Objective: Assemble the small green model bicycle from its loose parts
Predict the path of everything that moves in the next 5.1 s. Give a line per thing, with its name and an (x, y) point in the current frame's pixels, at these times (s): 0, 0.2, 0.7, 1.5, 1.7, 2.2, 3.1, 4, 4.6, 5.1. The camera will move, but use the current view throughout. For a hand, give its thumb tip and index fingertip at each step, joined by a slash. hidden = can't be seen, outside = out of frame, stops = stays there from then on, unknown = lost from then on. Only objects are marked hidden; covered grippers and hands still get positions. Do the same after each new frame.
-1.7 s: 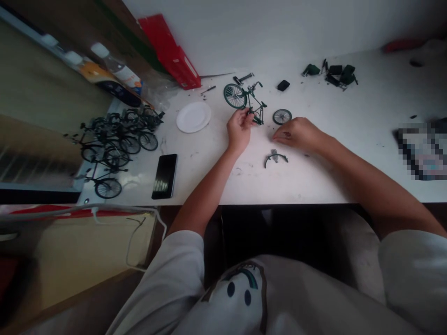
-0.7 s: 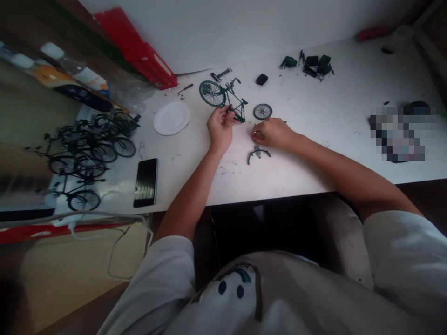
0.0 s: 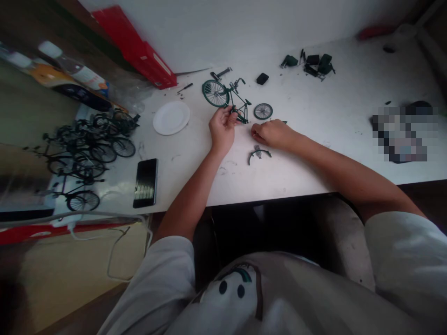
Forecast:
green model bicycle being assembled: (229, 97) (229, 97) (237, 102) (244, 105) (244, 106) (244, 106) (245, 106) (243, 106) (237, 104) (240, 104)
left hand: (235, 111)/(233, 108) (235, 111)/(233, 108) (243, 115)/(241, 111) (250, 121)/(249, 117) (251, 122)/(250, 118) (251, 121)/(249, 118) (251, 122)/(249, 118) (250, 121)/(247, 117) (243, 118)/(240, 113) (245, 120)/(242, 114)
right hand: (254, 134)/(255, 134) (255, 132)/(254, 131) (253, 118)/(252, 116) (251, 119)/(251, 118) (251, 120)/(251, 119) (252, 120)/(251, 119) (249, 120)/(253, 123) (259, 110)/(253, 117) (253, 121)/(251, 121) (251, 121)/(253, 124)

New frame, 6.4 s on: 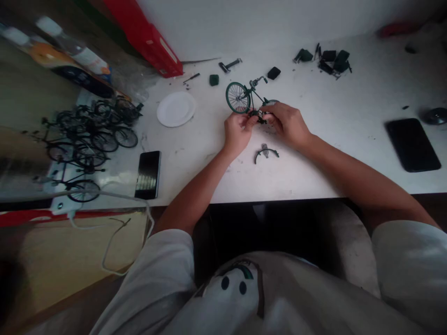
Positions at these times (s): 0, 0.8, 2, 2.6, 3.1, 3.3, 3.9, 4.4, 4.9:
small thin black screwdriver: (268, 114) hidden (263, 121) (261, 117) (265, 124) (266, 127) (268, 121) (270, 116) hidden
left hand: (256, 116)/(253, 112) (254, 119)/(255, 111) (248, 111)/(248, 107) (248, 111)/(248, 104) (247, 113)/(247, 106) (248, 111)/(247, 105) stops
right hand: (265, 118)/(259, 114) (263, 113)/(268, 116) (259, 121)/(260, 120) (259, 120)/(259, 117) (255, 117)/(259, 126) (263, 104)/(254, 131) (256, 117)/(258, 124) (258, 112)/(259, 121) (259, 121)/(260, 120)

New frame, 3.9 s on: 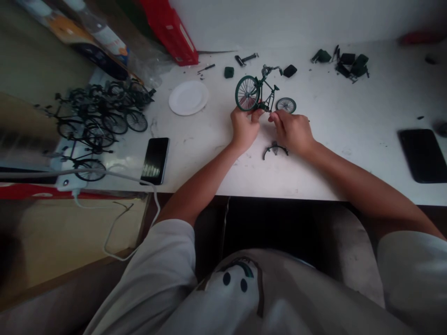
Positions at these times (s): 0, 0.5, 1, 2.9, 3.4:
green model bicycle being assembled: (261, 95) (259, 93) (262, 95) (298, 94) (301, 92)
left hand: (262, 107)/(260, 102) (263, 106)/(260, 101) (263, 107)/(259, 103) (286, 122)/(273, 91) (253, 102)/(243, 97)
right hand: (270, 113)/(270, 121) (275, 107)/(272, 118) (272, 118)/(272, 118) (283, 104)/(279, 103) (287, 102)/(286, 101)

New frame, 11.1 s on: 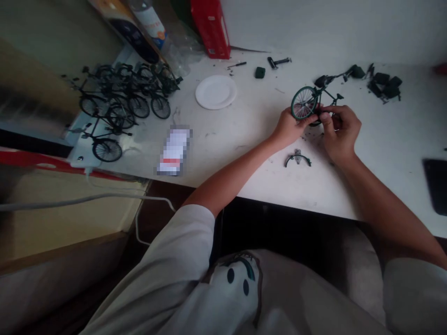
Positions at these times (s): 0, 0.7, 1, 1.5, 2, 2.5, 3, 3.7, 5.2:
green model bicycle being assembled: (318, 100) (304, 100) (304, 98) (303, 97) (307, 101) (308, 100) stops
left hand: (318, 115)/(319, 109) (309, 102)/(309, 104) (303, 103)/(309, 103) (302, 113)/(309, 100) (309, 122)/(311, 106) (310, 120)/(314, 104) (314, 118)/(311, 107) (315, 105)/(312, 108) (315, 119)/(314, 108)
right hand: (322, 112)/(320, 111) (304, 122)/(309, 124) (310, 120)/(312, 121) (312, 119)/(315, 120) (318, 117)/(322, 105) (322, 117)/(322, 112) (322, 118)/(320, 114) (322, 118)/(320, 114) (327, 111)/(325, 111)

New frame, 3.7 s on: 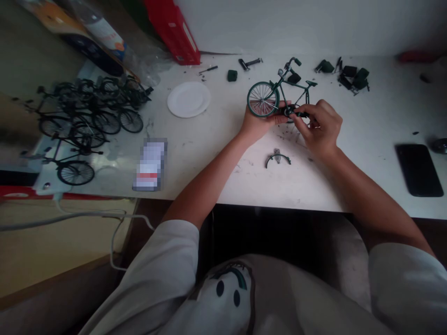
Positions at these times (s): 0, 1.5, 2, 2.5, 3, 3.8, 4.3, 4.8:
green model bicycle being assembled: (280, 98) (282, 98) (283, 98) (281, 96) (276, 94) stops
small thin black screwdriver: (304, 114) hidden hidden hidden hidden hidden hidden (315, 107)
left hand: (286, 103)/(285, 107) (289, 118)/(287, 107) (289, 117)/(289, 108) (281, 113)/(288, 105) (284, 108)/(285, 102) (287, 105)/(279, 97) (285, 104)/(279, 102) (281, 104)/(280, 99)
right hand: (292, 116)/(292, 112) (296, 109)/(297, 109) (296, 110)/(299, 110) (295, 113)/(303, 104) (290, 113)/(292, 117) (295, 114)/(293, 117) (289, 116)/(292, 118) (306, 101)/(294, 110)

